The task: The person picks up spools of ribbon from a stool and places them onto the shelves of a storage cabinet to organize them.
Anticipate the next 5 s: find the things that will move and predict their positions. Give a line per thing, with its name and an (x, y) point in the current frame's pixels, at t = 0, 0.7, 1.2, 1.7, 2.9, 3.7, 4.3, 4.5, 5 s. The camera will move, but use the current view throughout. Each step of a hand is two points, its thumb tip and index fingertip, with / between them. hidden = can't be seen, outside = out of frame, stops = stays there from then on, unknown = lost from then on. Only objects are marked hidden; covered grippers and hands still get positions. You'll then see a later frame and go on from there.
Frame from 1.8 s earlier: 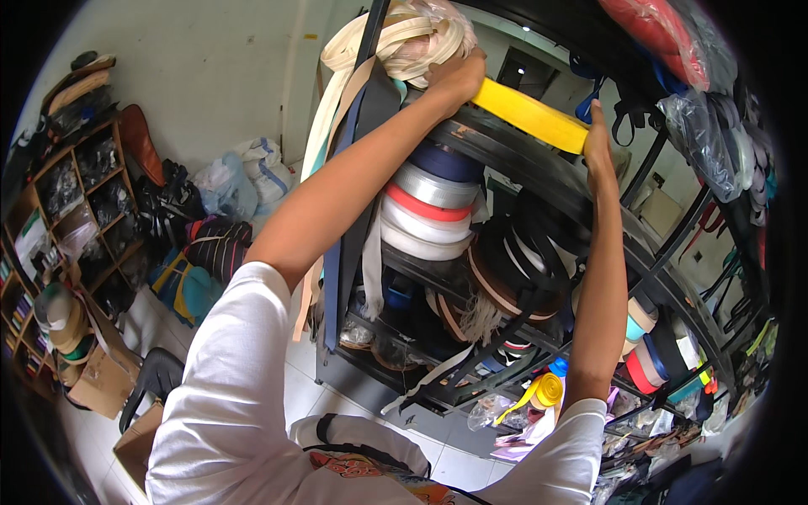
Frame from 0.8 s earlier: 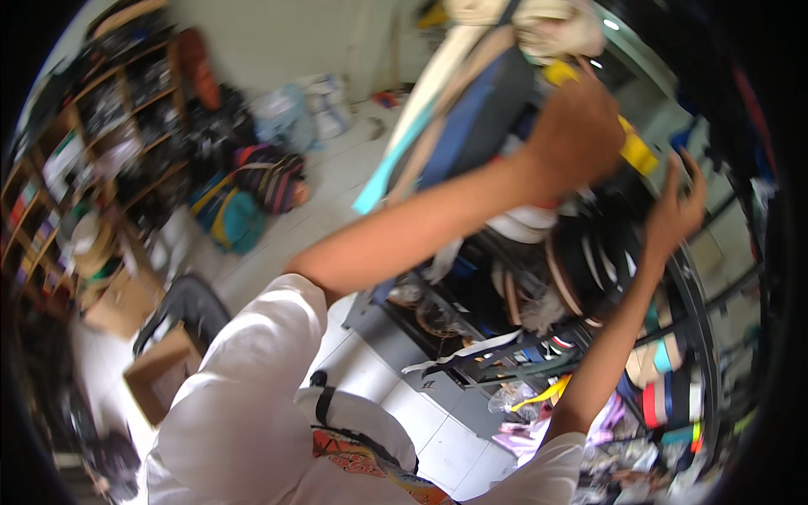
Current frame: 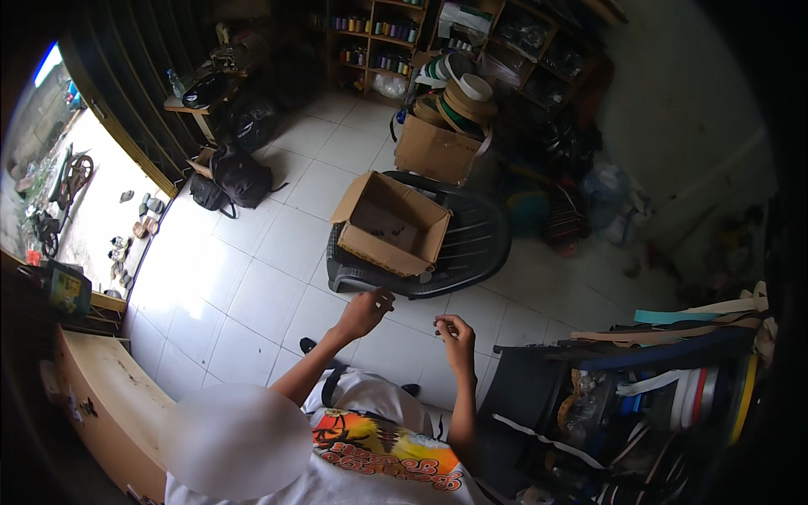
small white ribbon spool: (475, 87) (475, 87) (475, 87) (475, 87) (478, 89) (473, 94) (474, 103) (474, 104) (478, 70)
left hand: (383, 304)/(389, 298) (268, 212)/(281, 205) (278, 134)/(285, 134) (313, 95)/(320, 96) (458, 89)/(462, 93) (463, 89)/(469, 92) (465, 93)/(472, 98) (468, 92)/(474, 97) (464, 62)/(468, 66)
right hand: (438, 322)/(437, 320) (314, 227)/(315, 227) (293, 123)/(297, 125) (325, 99)/(329, 102) (468, 89)/(498, 108) (465, 105)/(491, 105) (483, 113)/(492, 127) (476, 117)/(482, 130) (480, 77)/(490, 93)

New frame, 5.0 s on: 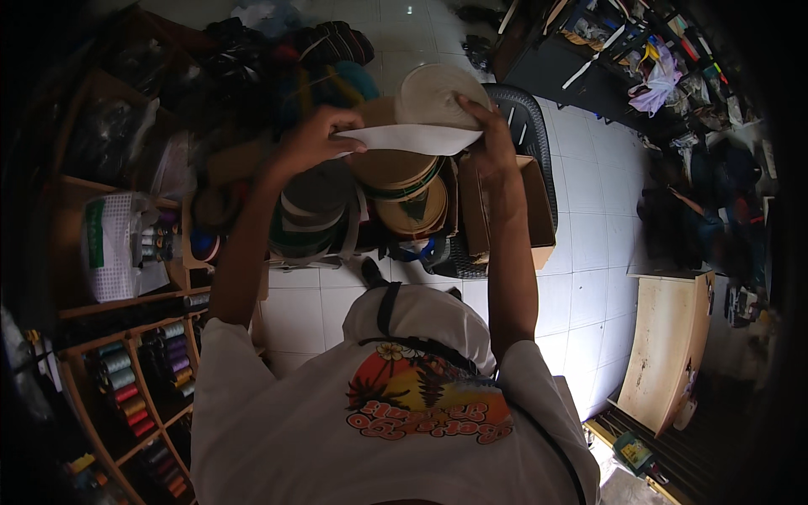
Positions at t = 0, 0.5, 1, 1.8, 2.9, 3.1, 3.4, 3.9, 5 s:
small white ribbon spool: (442, 104) (582, 209) (581, 296) (554, 205) (511, 206) (505, 216) (489, 202) (478, 210) hidden
left hand: (366, 150)/(365, 141) (483, 161)/(499, 153) (573, 198)/(575, 181) (549, 210)/(541, 182) (507, 208)/(490, 199) (499, 209)/(489, 209) (484, 212)/(482, 209) (477, 219)/(475, 218) (497, 191)/(494, 190)
right hand: (462, 100)/(461, 88) (592, 195)/(577, 162) (589, 288)/(567, 246) (558, 234)/(555, 218) (516, 211)/(518, 210) (514, 219)/(512, 215) (495, 207)/(497, 203) (482, 203)/(482, 198) (500, 154)/(495, 147)

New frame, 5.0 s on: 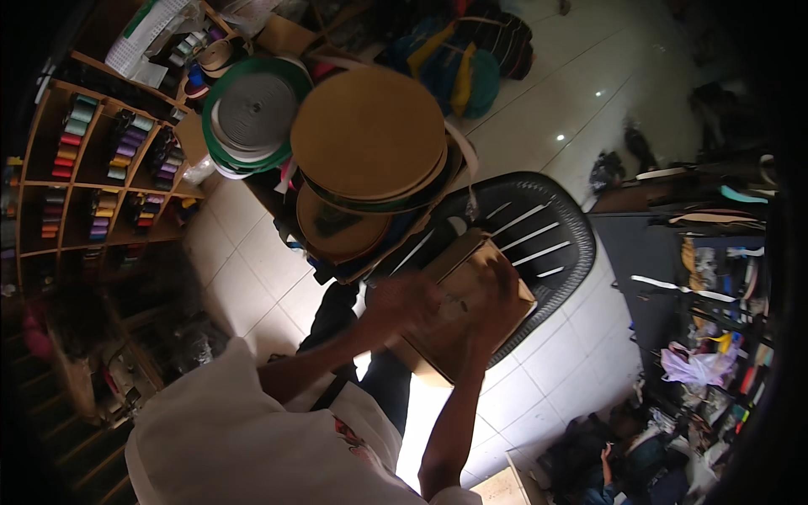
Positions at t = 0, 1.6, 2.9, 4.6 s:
large tan ribbon spool: (369, 134) outside outside outside
left hand: (426, 300)/(429, 294) (317, 474)/(363, 419) outside outside/(647, 504)
right hand: (490, 270)/(498, 257) outside outside outside

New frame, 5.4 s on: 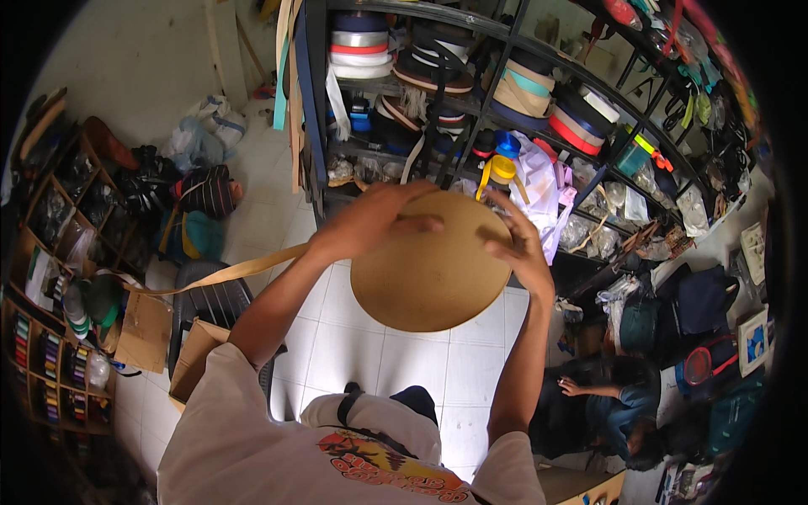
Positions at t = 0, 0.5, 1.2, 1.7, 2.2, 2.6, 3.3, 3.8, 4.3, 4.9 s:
large tan ribbon spool: (431, 260) (464, 163) (411, 93) (341, 92) (337, 80) (332, 74) (347, 66) (343, 134) (353, 112) (327, 107)
left hand: (438, 226)/(433, 191) (434, 125)/(419, 122) (355, 82)/(328, 87) (331, 48)/(306, 39) (279, 70)/(276, 74) (274, 58)/(263, 64) (296, 53)/(279, 56) (324, 103)/(311, 100) (307, 96)/(299, 100) (295, 88)/(290, 78)
right hand: (479, 246)/(488, 196) (503, 151)/(514, 134) (473, 91)/(479, 85) (411, 74)/(414, 50) (385, 62)/(406, 41) (407, 68)/(425, 60) (415, 78)/(427, 68) (379, 106)/(389, 88) (410, 98)/(417, 95) (412, 112)/(415, 96)

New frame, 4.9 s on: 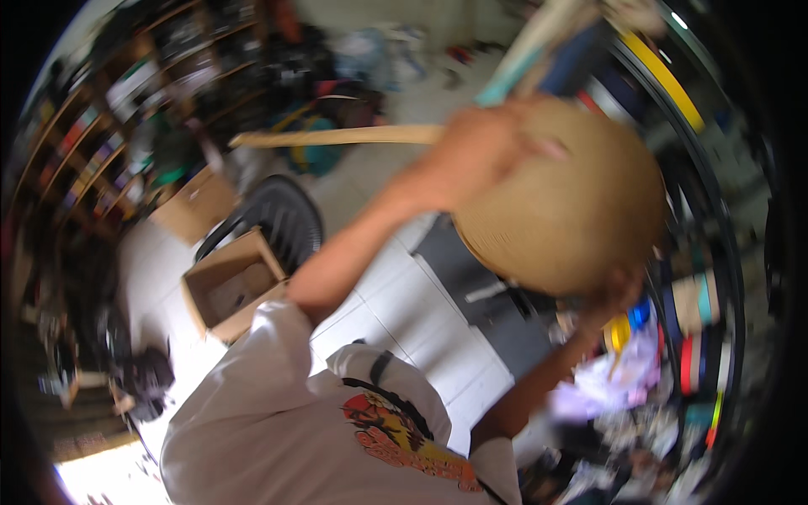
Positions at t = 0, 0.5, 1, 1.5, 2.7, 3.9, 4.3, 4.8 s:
large tan ribbon spool: (559, 198) (559, 253) (592, 259) (571, 301) (527, 279) (414, 273) (413, 258) (378, 230)
left hand: (556, 163)/(556, 134) (565, 218)/(539, 182) (601, 221)/(574, 185) (582, 260)/(570, 234) (526, 252)/(498, 223) (448, 266)/(433, 230) (349, 228)/(326, 226) (285, 170)/(305, 171)
right hand: (622, 276)/(635, 255) (618, 275)/(634, 262) (640, 305)/(654, 286) (622, 318)/(643, 302) (576, 297)/(599, 275) (430, 271)/(444, 237) (425, 236)/(432, 215) (379, 211)/(387, 194)

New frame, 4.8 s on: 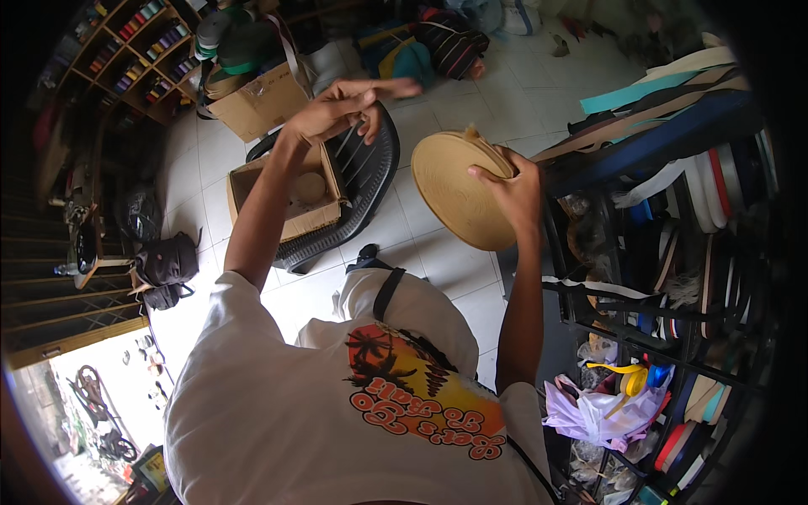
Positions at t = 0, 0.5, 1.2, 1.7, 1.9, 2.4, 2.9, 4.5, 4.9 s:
large tan ribbon spool: (466, 191) (435, 170) (472, 176) (552, 210) (539, 210) (574, 283) (600, 363) hidden hidden
left hand: (379, 95)/(402, 102) (392, 106)/(382, 109) (338, 103)/(341, 110) (371, 64)/(383, 56) (431, 61)/(449, 51) (494, 153)/(497, 140) (616, 333)/(660, 300) unknown
right hand: (474, 171)/(487, 153) (472, 161)/(493, 143) (525, 175)/(541, 163) (608, 221)/(620, 223) (594, 220)/(611, 219) (613, 310)/(630, 305) (621, 393)/(636, 391) unknown

